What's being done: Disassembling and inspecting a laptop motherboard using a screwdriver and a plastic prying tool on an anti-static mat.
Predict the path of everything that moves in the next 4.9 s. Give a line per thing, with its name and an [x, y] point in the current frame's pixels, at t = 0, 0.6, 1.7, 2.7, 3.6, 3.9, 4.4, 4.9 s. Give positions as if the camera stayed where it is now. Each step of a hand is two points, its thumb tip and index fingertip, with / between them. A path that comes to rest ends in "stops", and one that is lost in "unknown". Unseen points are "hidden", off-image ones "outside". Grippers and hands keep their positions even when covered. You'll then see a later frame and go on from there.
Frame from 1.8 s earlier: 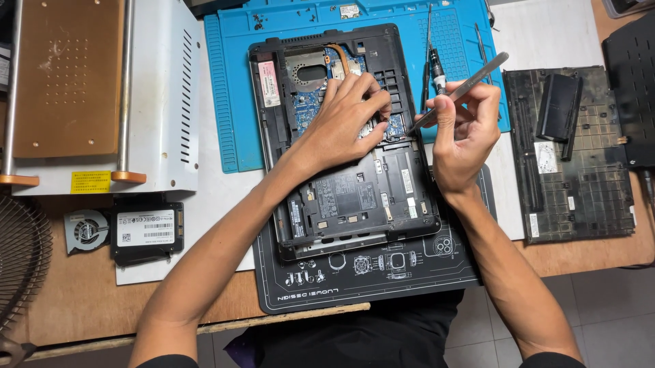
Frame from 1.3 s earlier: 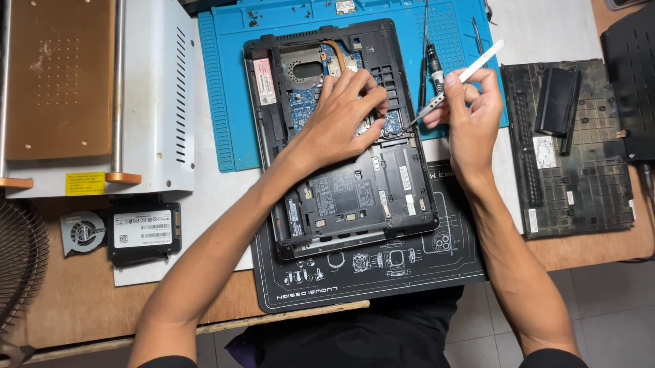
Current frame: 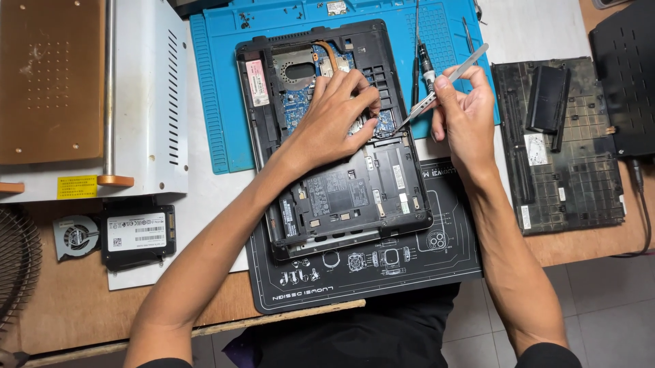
metal tweezers: [441, 89] [440, 90] [451, 81] [450, 80] [436, 85] [437, 85] [445, 82] [456, 85]
left hand: [374, 120]/[370, 116] [374, 120]/[370, 116] [379, 125]/[390, 108] [396, 127]/[389, 135] [396, 126]/[392, 134] [397, 125]/[396, 130] [398, 114]/[398, 113] [365, 95]/[381, 95]
right hand: [439, 77]/[445, 79] [439, 77]/[444, 80] [451, 73]/[455, 73] [444, 77]/[446, 69] [430, 79]/[430, 68] [431, 79]/[431, 69] [440, 79]/[438, 68] [445, 84]/[447, 71]

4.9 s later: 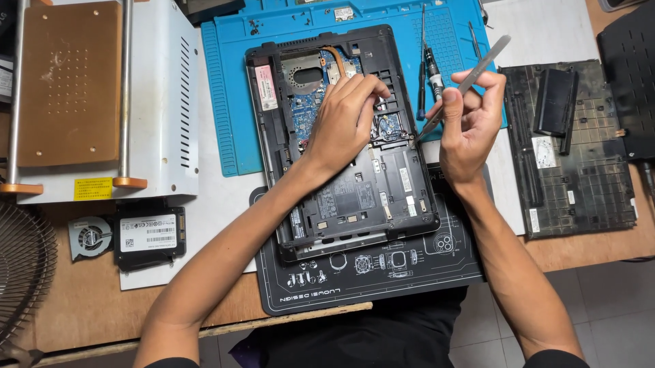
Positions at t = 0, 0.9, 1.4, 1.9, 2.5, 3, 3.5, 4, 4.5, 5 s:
metal tweezers: [463, 89] [402, 128] [398, 121] [395, 126] [388, 142] [401, 135] [398, 133] [397, 134] [393, 126] [400, 127]
left hand: [371, 100]/[388, 100] [374, 124]/[387, 119] stops
right hand: [451, 88]/[453, 76] [394, 137]/[396, 127] [389, 123]/[390, 123] [387, 125]/[385, 124] [383, 134]/[377, 136] [391, 127]/[393, 131] [393, 131]/[395, 130] [396, 134]/[390, 126] [393, 127]/[388, 126] [397, 129]/[391, 120]

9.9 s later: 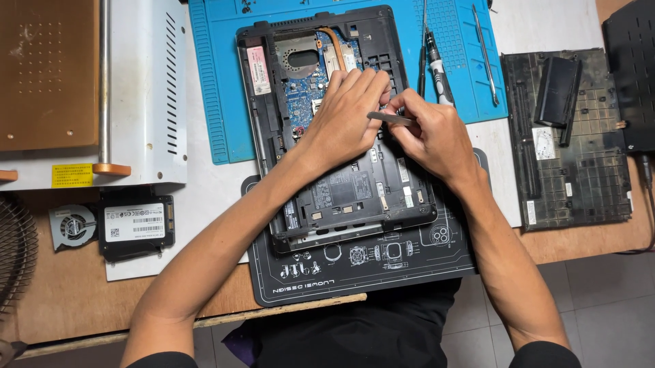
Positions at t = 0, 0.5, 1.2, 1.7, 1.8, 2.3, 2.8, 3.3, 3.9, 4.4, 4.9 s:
metal tweezers: [393, 119] [399, 111] [436, 82] [429, 104] [417, 115] [400, 120] [406, 117] [397, 117] [392, 117] [403, 114] [398, 114]
left hand: [380, 109]/[382, 106] [375, 109]/[384, 102] [364, 108]/[382, 104] [372, 98]/[384, 96] [372, 97]/[383, 95] [375, 98]/[383, 95] [371, 104]/[387, 102] [373, 116]/[387, 106] [362, 115]/[382, 99] stops
right hand: [389, 117]/[393, 116] [392, 113]/[394, 119] [438, 84]/[428, 67] [420, 92]/[416, 81] [407, 97]/[403, 93] [395, 121]/[391, 115] [394, 117]/[395, 106] [390, 123]/[390, 114] [387, 118]/[389, 113] [389, 114]/[388, 103] [386, 118]/[391, 114]

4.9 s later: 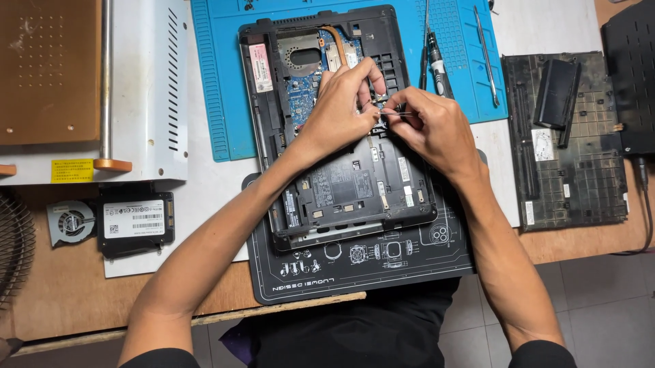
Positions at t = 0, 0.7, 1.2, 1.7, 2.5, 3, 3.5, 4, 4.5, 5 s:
metal tweezers: [400, 113] [389, 120] [407, 124] [408, 113] [501, 76] [492, 64] [452, 78] stops
left hand: [365, 112]/[380, 96] [397, 114]/[380, 96] [368, 104]/[382, 97] [370, 107]/[386, 106] [376, 109]/[377, 110] [377, 104]/[377, 110] stops
right hand: [388, 117]/[394, 114] [382, 121]/[385, 115] [393, 111]/[396, 115] [397, 117]/[396, 110] [506, 72]/[477, 62] [464, 64]/[477, 58] [421, 82]/[442, 74] [422, 81]/[444, 74] [428, 78]/[449, 71] [431, 76]/[450, 70]

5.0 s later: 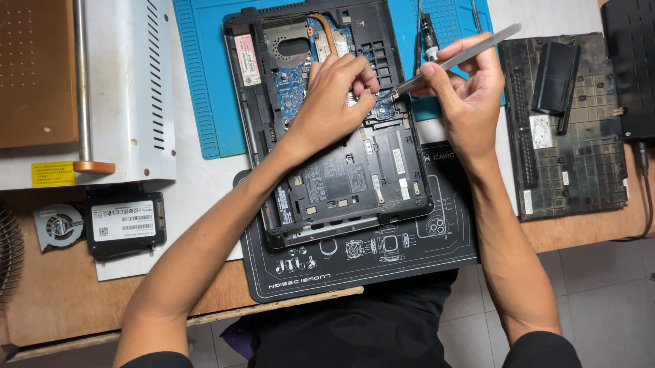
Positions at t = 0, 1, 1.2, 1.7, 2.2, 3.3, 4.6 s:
metal tweezers: [450, 62] [453, 60] [448, 62] [448, 65] [452, 72] [445, 79] [433, 87]
right hand: [424, 62]/[444, 56] [429, 60]/[445, 54] [423, 62]/[442, 56] [418, 65]/[436, 61] [420, 75]/[434, 68] [413, 81]/[426, 78] [402, 88]/[415, 83]

